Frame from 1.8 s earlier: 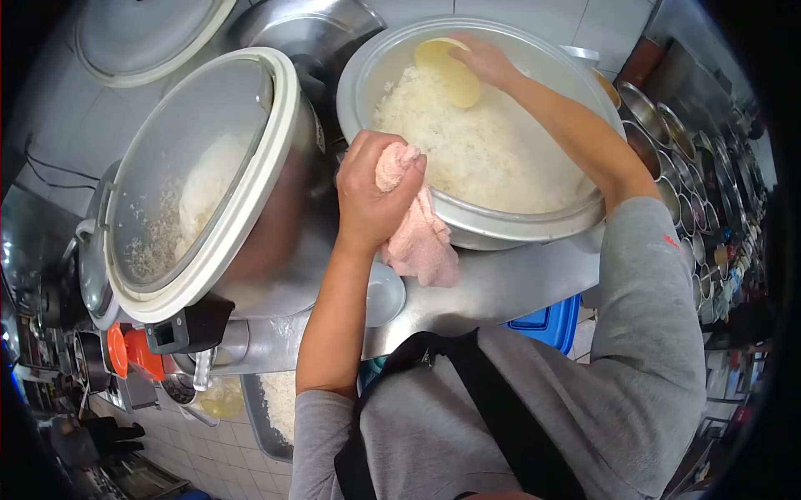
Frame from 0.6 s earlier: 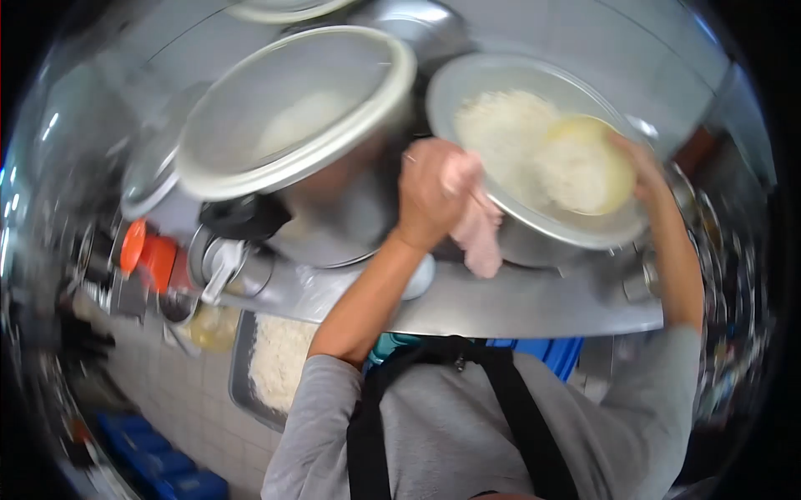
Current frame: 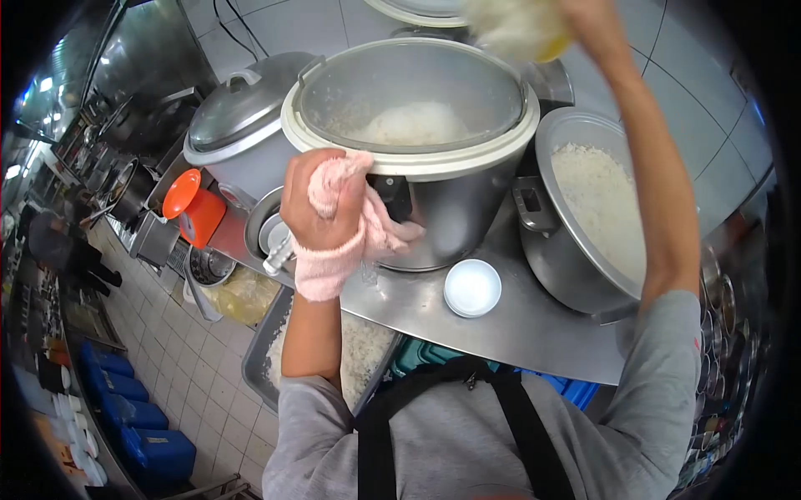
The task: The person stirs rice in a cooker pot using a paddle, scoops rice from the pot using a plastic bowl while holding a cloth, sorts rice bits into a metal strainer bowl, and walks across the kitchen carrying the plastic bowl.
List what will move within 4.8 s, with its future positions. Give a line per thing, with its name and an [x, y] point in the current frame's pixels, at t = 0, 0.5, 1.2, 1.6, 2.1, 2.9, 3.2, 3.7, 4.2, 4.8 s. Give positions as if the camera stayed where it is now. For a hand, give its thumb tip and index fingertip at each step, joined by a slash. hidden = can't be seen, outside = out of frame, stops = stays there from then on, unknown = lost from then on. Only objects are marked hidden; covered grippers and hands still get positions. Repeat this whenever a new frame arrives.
yellow plastic bowl: [526, 25] outside outside [557, 92] [595, 344] [532, 326] stops
pink cloth: [344, 219] [345, 201] [343, 221] [347, 311] [291, 361] [222, 359] [320, 437] [558, 339] [571, 241] [573, 227]
white rice paddle: hidden hidden hidden hidden hidden [184, 287] [401, 351] [699, 219] [638, 161] [636, 170]
hinged steel rice warmer lid: [423, 10] [423, 10] outside [462, 109] [421, 98] stops
left hand: [357, 171]/[338, 156] [357, 181]/[349, 171] [351, 184]/[337, 170] [331, 268]/[333, 261] [287, 314]/[266, 302] [208, 299]/[193, 286] [371, 431]/[388, 436] [568, 289]/[575, 271] [588, 210]/[582, 208] [583, 213]/[581, 208]
right hand: outside outside outside [574, 30]/[552, 22] [615, 325]/[611, 312] [559, 346]/[556, 336] [449, 391]/[415, 359] [693, 264]/[676, 252] [653, 169]/[650, 167] [653, 175]/[652, 177]

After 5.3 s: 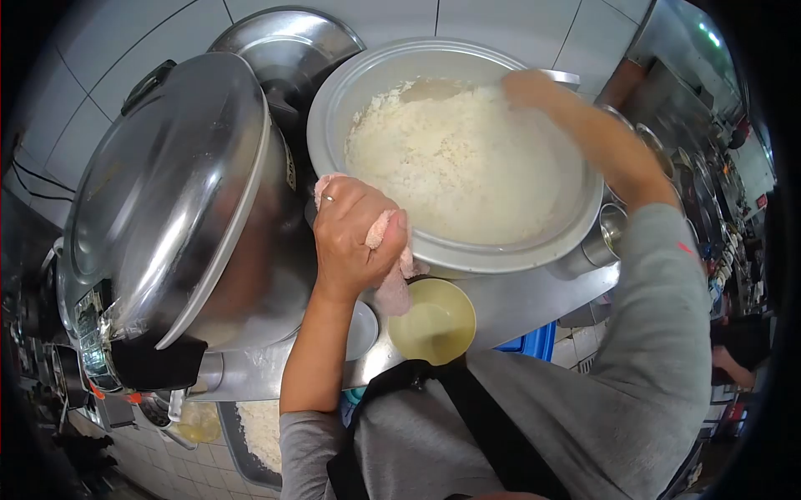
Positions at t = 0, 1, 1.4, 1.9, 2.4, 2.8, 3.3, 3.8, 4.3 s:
pink cloth: [390, 246] [384, 251] [386, 252] [396, 253] [405, 258] [516, 299] [488, 270] [476, 275] [431, 277]
left hand: [398, 215]/[391, 213] [398, 220]/[389, 219] [399, 222]/[391, 221] [415, 230]/[397, 222] [430, 265]/[410, 225] [513, 296]/[509, 266] [485, 275]/[488, 250] [483, 282]/[486, 250] [446, 279]/[437, 243]
right hand: [515, 91]/[517, 89] [416, 96]/[405, 95] [426, 102]/[419, 96] [514, 112]/[514, 111] [517, 132]/[516, 130] [552, 98]/[553, 98] [520, 117]/[521, 116] [474, 106]/[476, 107] [477, 94]/[475, 93]

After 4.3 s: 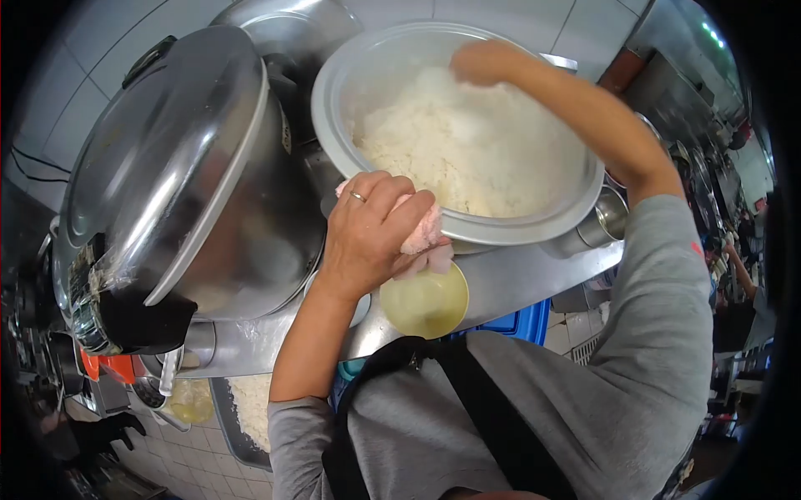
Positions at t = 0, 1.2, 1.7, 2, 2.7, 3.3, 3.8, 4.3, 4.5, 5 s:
pink cloth: [423, 235] [450, 242] [441, 250] [443, 239] [472, 263] [451, 248] stops
aluminium rice cooker inner pot: [457, 131] [447, 128] [445, 128] [434, 135] [442, 133] [439, 130] [439, 136] [441, 125] [438, 126] [432, 123]
left hand: [438, 238]/[429, 199] [470, 242]/[447, 201] [460, 244]/[450, 202] [453, 237]/[444, 208] [480, 253]/[482, 227] [448, 238]/[453, 217] [451, 240]/[452, 218] [456, 236]/[451, 218] [458, 240]/[452, 216] [446, 235]/[447, 219]
right hand: [473, 69]/[470, 69] [520, 76]/[522, 75] [532, 87]/[533, 87] [497, 104]/[496, 103] [527, 91]/[526, 88] [529, 94]/[527, 89] [521, 136]/[523, 139] [490, 70]/[493, 73] [468, 93]/[472, 94] [454, 75]/[459, 74]

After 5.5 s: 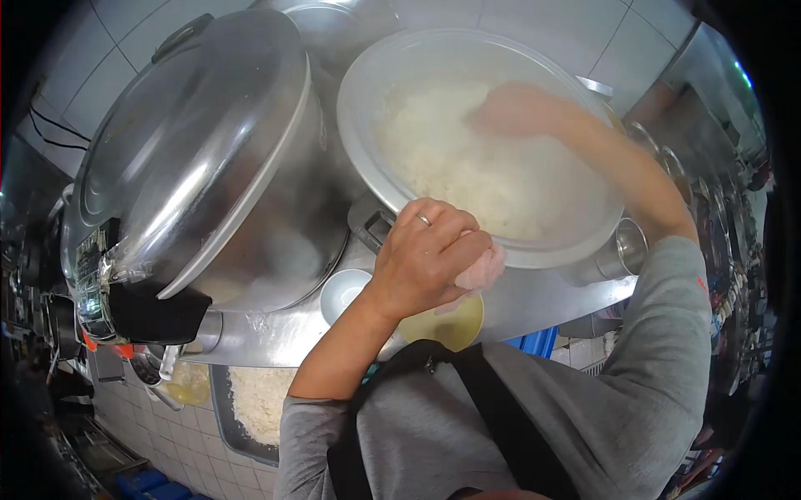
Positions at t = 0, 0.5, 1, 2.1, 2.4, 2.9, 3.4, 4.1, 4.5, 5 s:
yellow plastic bowl: [446, 319] [446, 319] [446, 319] [446, 319] [446, 319] [446, 319] [446, 319] [462, 319] [569, 130] [517, 128]
pink cloth: [481, 269] [476, 271] [471, 275] [470, 277] [465, 276] [356, 419] [279, 457] [361, 414] [492, 281] [489, 265]
white rice paddle: hidden hidden hidden hidden hidden [519, 169] [146, 382] hidden hidden hidden
aluminium rice cooker inner pot: [481, 147] [480, 147] [483, 148] [486, 146] [485, 147] [491, 135] [491, 135] [491, 135] [496, 138] [489, 143]
left hand: [473, 259]/[480, 244] [477, 259]/[480, 245] [478, 258]/[475, 249] [479, 266]/[477, 247] [478, 265]/[475, 242] [373, 410]/[346, 393] [276, 448]/[264, 442] [354, 396]/[336, 379] [498, 280]/[500, 241] [482, 265]/[494, 241]
right hand: [480, 123]/[481, 124] [450, 143]/[449, 142] [492, 141]/[496, 140] [477, 135]/[476, 135] [532, 134]/[536, 132] [567, 240]/[559, 182] [176, 396]/[158, 387] [497, 320]/[491, 299] [628, 146]/[617, 106] [530, 142]/[508, 117]

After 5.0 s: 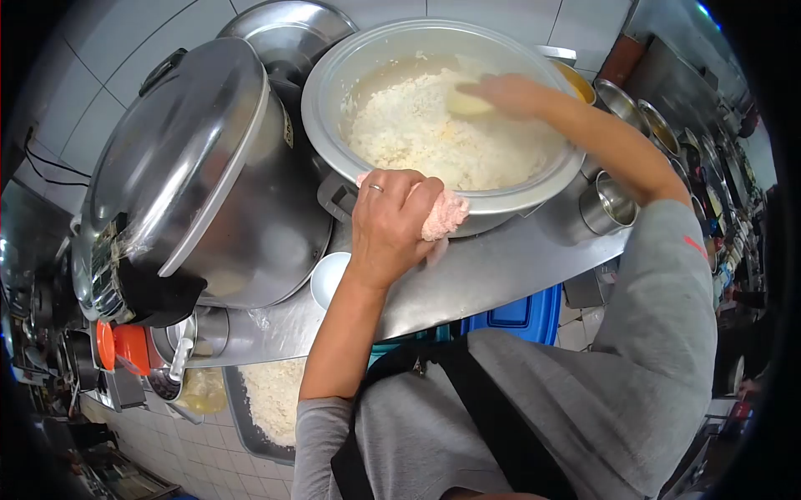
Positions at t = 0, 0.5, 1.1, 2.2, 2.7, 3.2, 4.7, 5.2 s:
yellow plastic bowl: [473, 100] [441, 76] [499, 100] [472, 99] [500, 140] [487, 147] [252, 407] [475, 148]
pink cloth: [441, 215] [438, 216] [436, 216] [434, 217] [436, 216] [431, 217] [330, 462] [339, 413]
aluminium rice cooker inner pot: [443, 116] [439, 118] [443, 118] [444, 123] [443, 125] [444, 128] [416, 170] [416, 170]
left hand: [438, 218]/[437, 189] [436, 217]/[435, 190] [434, 215]/[433, 189] [440, 215]/[434, 191] [438, 214]/[434, 191] [438, 216]/[429, 190] [334, 465]/[322, 459] [354, 412]/[334, 398]
right hand: [484, 109]/[460, 91] [469, 74]/[438, 64] [515, 83]/[483, 72] [489, 74]/[470, 60] [497, 121]/[477, 119] [478, 128]/[460, 131] [261, 428]/[235, 402] [536, 174]/[541, 89]

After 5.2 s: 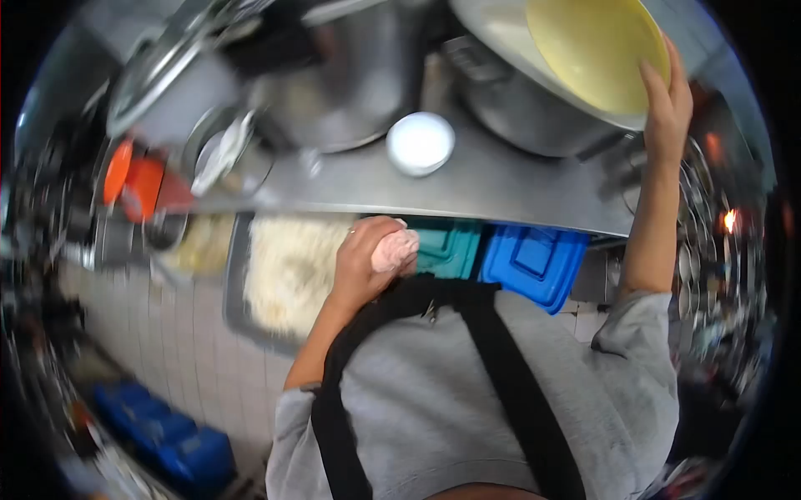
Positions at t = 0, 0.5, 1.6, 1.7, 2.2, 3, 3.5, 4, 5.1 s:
yellow plastic bowl: [597, 50] [571, 55] [538, 77] [550, 79] [611, 66] [264, 232] [588, 34] [541, 38] [585, 75]
pink cloth: [396, 250] [543, 93] [543, 94] [543, 94] [535, 93] [377, 300] [438, 188] [524, 79] [522, 83]
aluminium rice cooker inner pot: [544, 56] [580, 46] [563, 49] [564, 50] [570, 46] [549, 54] [549, 54] [568, 50] [565, 51]
left hand: [411, 255]/[400, 228] [543, 101]/[548, 62] [542, 94]/[545, 67] [542, 96]/[545, 67] [531, 102]/[541, 70] [388, 303]/[380, 288] [451, 194]/[441, 158] [532, 84]/[527, 52] [527, 87]/[527, 56]
right hand: [640, 59]/[645, 28] [587, 39]/[583, 32] [531, 56]/[517, 61] [543, 59]/[528, 64] [623, 48]/[608, 48] [285, 239]/[268, 205] [620, 32]/[622, 10] [547, 22]/[543, 20] [595, 48]/[584, 51]

